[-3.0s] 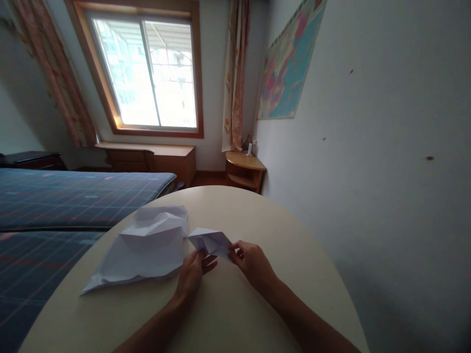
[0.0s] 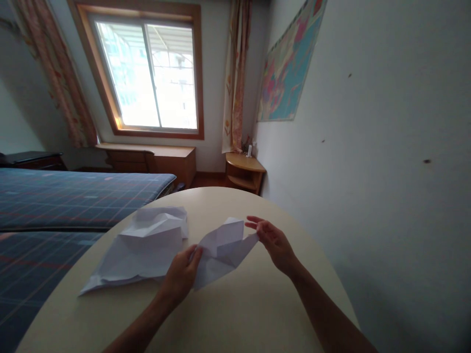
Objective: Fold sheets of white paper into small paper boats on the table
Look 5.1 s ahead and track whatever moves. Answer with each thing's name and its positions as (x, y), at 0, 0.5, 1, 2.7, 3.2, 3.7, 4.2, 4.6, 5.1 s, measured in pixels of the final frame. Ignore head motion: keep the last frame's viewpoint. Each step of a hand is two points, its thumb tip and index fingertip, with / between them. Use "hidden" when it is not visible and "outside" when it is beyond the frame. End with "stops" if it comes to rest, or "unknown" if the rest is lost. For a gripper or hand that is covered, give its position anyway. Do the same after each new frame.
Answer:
creased white paper sheet: (222, 251) (230, 252) (230, 269) (131, 230) (141, 244) (147, 249) (138, 241) (130, 251) (137, 249)
left hand: (206, 247)/(207, 258) (206, 246)/(212, 245) (216, 256)/(219, 255) (92, 238)/(75, 225) (130, 268)/(112, 260) (119, 275)/(112, 247) (157, 294)/(161, 267) (162, 289)/(162, 265) (162, 290)/(163, 264)
right hand: (258, 229)/(255, 235) (258, 228)/(253, 224) (248, 241)/(232, 246) (172, 187)/(179, 176) (173, 186)/(173, 185) (168, 214)/(176, 222) (163, 200)/(162, 191) (137, 241)/(125, 242) (153, 227)/(157, 216)

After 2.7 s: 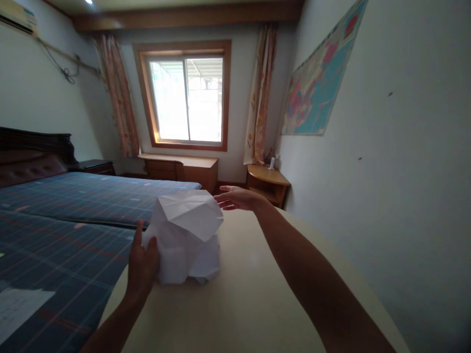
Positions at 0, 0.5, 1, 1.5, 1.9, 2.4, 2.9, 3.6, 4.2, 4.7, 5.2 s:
creased white paper sheet: (187, 233) (189, 246) (192, 251) (189, 243) (184, 251) (185, 250) (185, 243) stops
left hand: (156, 236)/(143, 224) (176, 266)/(161, 257) (174, 270)/(170, 246) (197, 294)/(199, 270) (201, 290)/(199, 268) (201, 292)/(200, 267) (225, 262)/(218, 245) (234, 250)/(234, 239) (237, 253)/(236, 241) (237, 253)/(236, 241) (207, 234)/(199, 227)
right hand: (215, 199)/(218, 189) (209, 196)/(209, 196) (204, 222)/(209, 230) (201, 208)/(200, 200) (181, 243)/(172, 242) (191, 232)/(192, 223) (252, 237)/(251, 228) (266, 257)/(266, 243) (262, 257)/(264, 241) (263, 258)/(264, 242) unknown

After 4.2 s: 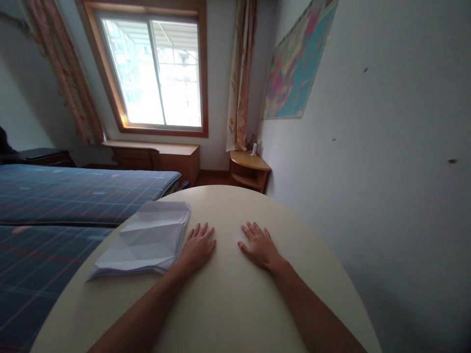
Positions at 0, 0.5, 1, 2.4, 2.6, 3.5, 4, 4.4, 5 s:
creased white paper sheet: (146, 237) (146, 237) (145, 237) (209, 234) (224, 242) (236, 253) stops
left hand: (213, 241)/(213, 228) (213, 241)/(213, 228) (179, 224)/(171, 218) (225, 249)/(227, 253) (235, 266)/(239, 269) (223, 254)/(222, 237) (217, 246)/(213, 231) (218, 243)/(218, 229) (214, 247)/(217, 234)

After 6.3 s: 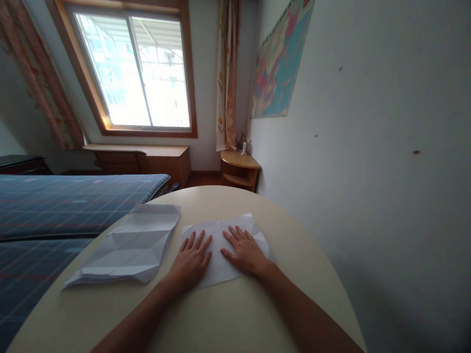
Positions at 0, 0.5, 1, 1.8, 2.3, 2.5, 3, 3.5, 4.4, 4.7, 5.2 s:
creased white paper sheet: (219, 251) (219, 252) (219, 251) (217, 249) (214, 252) (215, 257) (222, 247) (215, 238) (222, 258) stops
left hand: (209, 253)/(211, 237) (196, 250)/(198, 233) (206, 252)/(210, 235) (204, 249)/(200, 233) (207, 250)/(197, 229) (205, 240)/(189, 219) (197, 231)/(195, 240) (192, 229)/(187, 226) (214, 258)/(218, 239) stops
right hand: (222, 250)/(224, 232) (239, 239)/(242, 226) (214, 255)/(215, 236) (217, 256)/(233, 235) (220, 255)/(217, 241) (225, 246)/(217, 242) (241, 227)/(240, 227) (238, 226)/(236, 229) (220, 254)/(216, 235) (222, 253)/(223, 235) (215, 263)/(216, 240)

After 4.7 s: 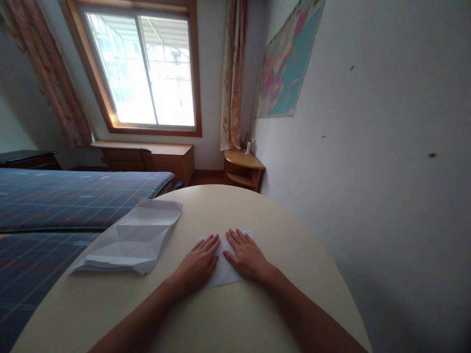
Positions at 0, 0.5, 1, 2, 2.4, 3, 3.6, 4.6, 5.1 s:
creased white paper sheet: (224, 258) (224, 257) (227, 253) (219, 257) (223, 258) (224, 257) (225, 246) (225, 244) (230, 252)
left hand: (217, 256)/(222, 240) (216, 256)/(221, 239) (220, 256)/(222, 239) (225, 264)/(222, 253) (227, 273)/(230, 251) (225, 271)/(226, 240) (226, 266)/(230, 235) (207, 233)/(205, 239) (219, 262)/(226, 240)
right hand: (225, 251)/(226, 234) (217, 261)/(219, 238) (228, 249)/(235, 230) (233, 263)/(240, 240) (237, 250)/(238, 238) (240, 240)/(234, 232) (241, 240)/(239, 239) (240, 231)/(244, 224) (243, 237)/(246, 224)

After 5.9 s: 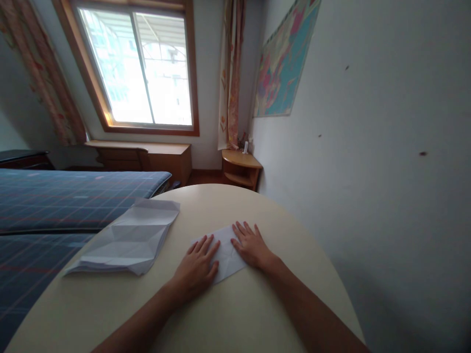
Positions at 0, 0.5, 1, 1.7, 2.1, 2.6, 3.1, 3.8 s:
creased white paper sheet: (224, 253) (224, 250) (226, 242) (220, 237) (215, 233) (213, 230) (211, 232) (218, 236)
left hand: (216, 263)/(220, 242) (211, 257)/(219, 244) (215, 262)/(222, 247) (215, 269)/(222, 247) (215, 268)/(220, 249) (211, 246)/(209, 254) (211, 251)/(218, 250) (214, 258)/(224, 250)
right hand: (232, 239)/(232, 225) (220, 254)/(221, 236) (217, 257)/(215, 237) (227, 274)/(220, 247) (228, 252)/(225, 254) (231, 239)/(229, 239) (233, 239)/(226, 231) (223, 250)/(235, 233)

